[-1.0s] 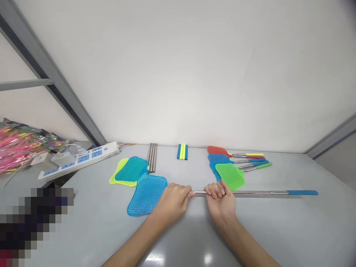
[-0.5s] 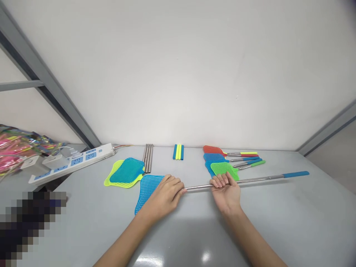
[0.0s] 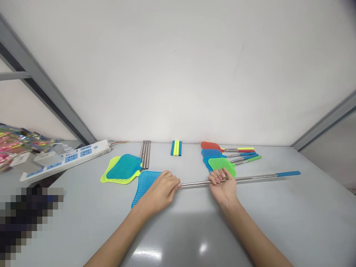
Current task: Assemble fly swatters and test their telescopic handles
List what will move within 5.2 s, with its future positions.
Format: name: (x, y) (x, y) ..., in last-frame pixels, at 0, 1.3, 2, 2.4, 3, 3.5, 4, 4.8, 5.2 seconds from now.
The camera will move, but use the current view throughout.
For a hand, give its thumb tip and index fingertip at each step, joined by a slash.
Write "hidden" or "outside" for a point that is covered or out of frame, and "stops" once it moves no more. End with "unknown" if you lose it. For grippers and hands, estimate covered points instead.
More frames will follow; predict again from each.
blue fly swatter with telescopic metal handle: (197, 183) (197, 187) (198, 190) (200, 192) (200, 192) (201, 189) (203, 186) (210, 182) (209, 184)
left hand: (180, 184)/(177, 195) (182, 188)/(177, 198) (184, 191)/(182, 200) (187, 193)/(185, 202) (187, 193)/(186, 203) (190, 193)/(187, 198) (187, 191)/(190, 190) (182, 203)/(190, 175) (179, 204)/(189, 177)
right hand: (223, 168)/(226, 178) (220, 173)/(224, 181) (218, 175)/(220, 185) (216, 176)/(217, 187) (215, 175)/(216, 186) (218, 172)/(219, 181) (220, 171)/(223, 178) (226, 169)/(230, 176) (225, 171)/(229, 180)

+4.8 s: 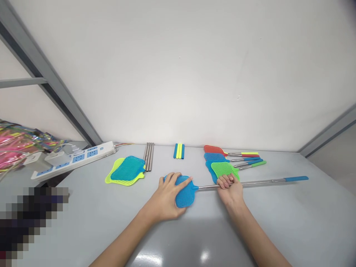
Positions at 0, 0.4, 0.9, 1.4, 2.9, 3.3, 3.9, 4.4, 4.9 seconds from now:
blue fly swatter with telescopic metal handle: (212, 187) (211, 189) (213, 190) (212, 189) (204, 181) (200, 182) (198, 186) stops
left hand: (184, 207)/(193, 179) (181, 208)/(192, 181) (184, 211)/(194, 183) (182, 208)/(193, 180) (182, 199)/(184, 172) (183, 195)/(185, 175) (184, 189)/(184, 194) stops
right hand: (230, 174)/(233, 181) (229, 175)/(232, 185) (226, 176)/(228, 187) (225, 176)/(228, 185) (239, 171)/(241, 177) (235, 171)/(238, 179) (232, 173)/(235, 181) (231, 174)/(234, 181) (229, 173)/(233, 180)

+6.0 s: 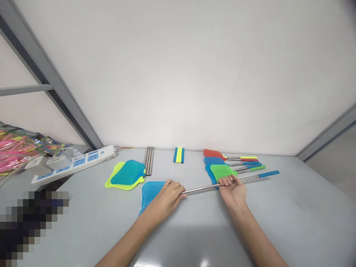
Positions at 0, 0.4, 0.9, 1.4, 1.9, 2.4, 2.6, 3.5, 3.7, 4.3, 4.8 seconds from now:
blue fly swatter with telescopic metal handle: (199, 189) (198, 189) (197, 191) (201, 193) (206, 196) (206, 195) (204, 193) (197, 193) (196, 192) (196, 192) (194, 194)
left hand: (186, 194)/(185, 199) (186, 194)/(185, 198) (186, 195)/(184, 204) (189, 198)/(186, 206) (192, 202)/(190, 211) (192, 201)/(188, 211) (190, 199)/(187, 208) (182, 195)/(179, 206) stops
right hand: (231, 175)/(235, 182) (229, 177)/(232, 180) (229, 176)/(232, 181) (233, 179)/(235, 184) (242, 180)/(241, 175) (241, 179)/(238, 174) (240, 176)/(239, 175) (238, 172)/(241, 185) (238, 172)/(240, 185) (236, 174)/(238, 187) (229, 177)/(232, 189)

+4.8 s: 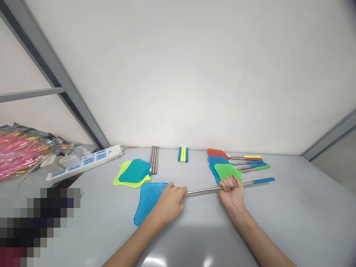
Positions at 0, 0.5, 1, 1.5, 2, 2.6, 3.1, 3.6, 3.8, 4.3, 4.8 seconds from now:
blue fly swatter with telescopic metal handle: (199, 191) (199, 192) (204, 188) (202, 181) (201, 183) (204, 184) (203, 184) (204, 188) (205, 189) stops
left hand: (185, 192)/(184, 202) (183, 194)/(185, 202) (186, 191)/(190, 198) (204, 199)/(210, 198) (169, 178)/(178, 180) (175, 178)/(182, 177) (176, 179)/(182, 179) (178, 182)/(184, 181) (179, 182)/(185, 181) (181, 185)/(188, 182) unknown
right hand: (233, 175)/(236, 187) (231, 176)/(234, 188) (233, 175)/(236, 186) (233, 176)/(236, 186) (232, 176)/(235, 185) (233, 176)/(236, 186) (231, 177)/(233, 187) (232, 181)/(234, 192) stops

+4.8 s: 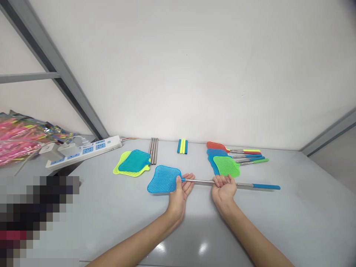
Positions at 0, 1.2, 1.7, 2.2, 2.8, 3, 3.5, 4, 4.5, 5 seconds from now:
blue fly swatter with telescopic metal handle: (204, 182) (205, 179) (202, 175) (198, 170) (199, 176) (199, 177) (199, 176) (202, 179) (204, 181) (205, 182)
right hand: (228, 175)/(229, 184) (227, 171)/(229, 179) (231, 169)/(235, 173) (239, 166)/(242, 171) (230, 169)/(235, 176) (230, 170)/(235, 176) (230, 171)/(234, 179) (229, 173)/(234, 182) (230, 173)/(233, 183) (228, 175)/(231, 183)

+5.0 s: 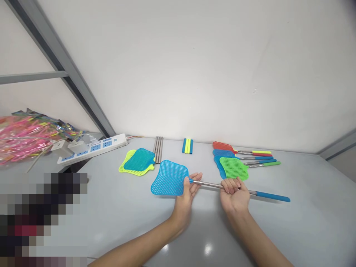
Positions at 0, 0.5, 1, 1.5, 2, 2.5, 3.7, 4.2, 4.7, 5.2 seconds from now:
blue fly swatter with telescopic metal handle: (211, 185) (210, 186) (205, 182) (201, 179) (195, 177) (190, 181) (184, 186) (182, 183) (179, 189) (178, 185)
left hand: (188, 178)/(196, 174) (189, 180)/(196, 175) (186, 178)/(198, 178) (187, 176)/(195, 177) (189, 175)/(196, 175) (190, 177)/(199, 175) (193, 174)/(207, 194) (191, 172)/(204, 187) (200, 181)/(203, 193) (197, 178)/(199, 197)
right hand: (236, 178)/(240, 188) (235, 178)/(239, 188) (230, 174)/(235, 182) (231, 167)/(229, 174) (228, 167)/(217, 172) (224, 168)/(211, 173) (218, 170)/(213, 176) (220, 169)/(217, 176) (220, 170)/(216, 178) (218, 172)/(213, 180)

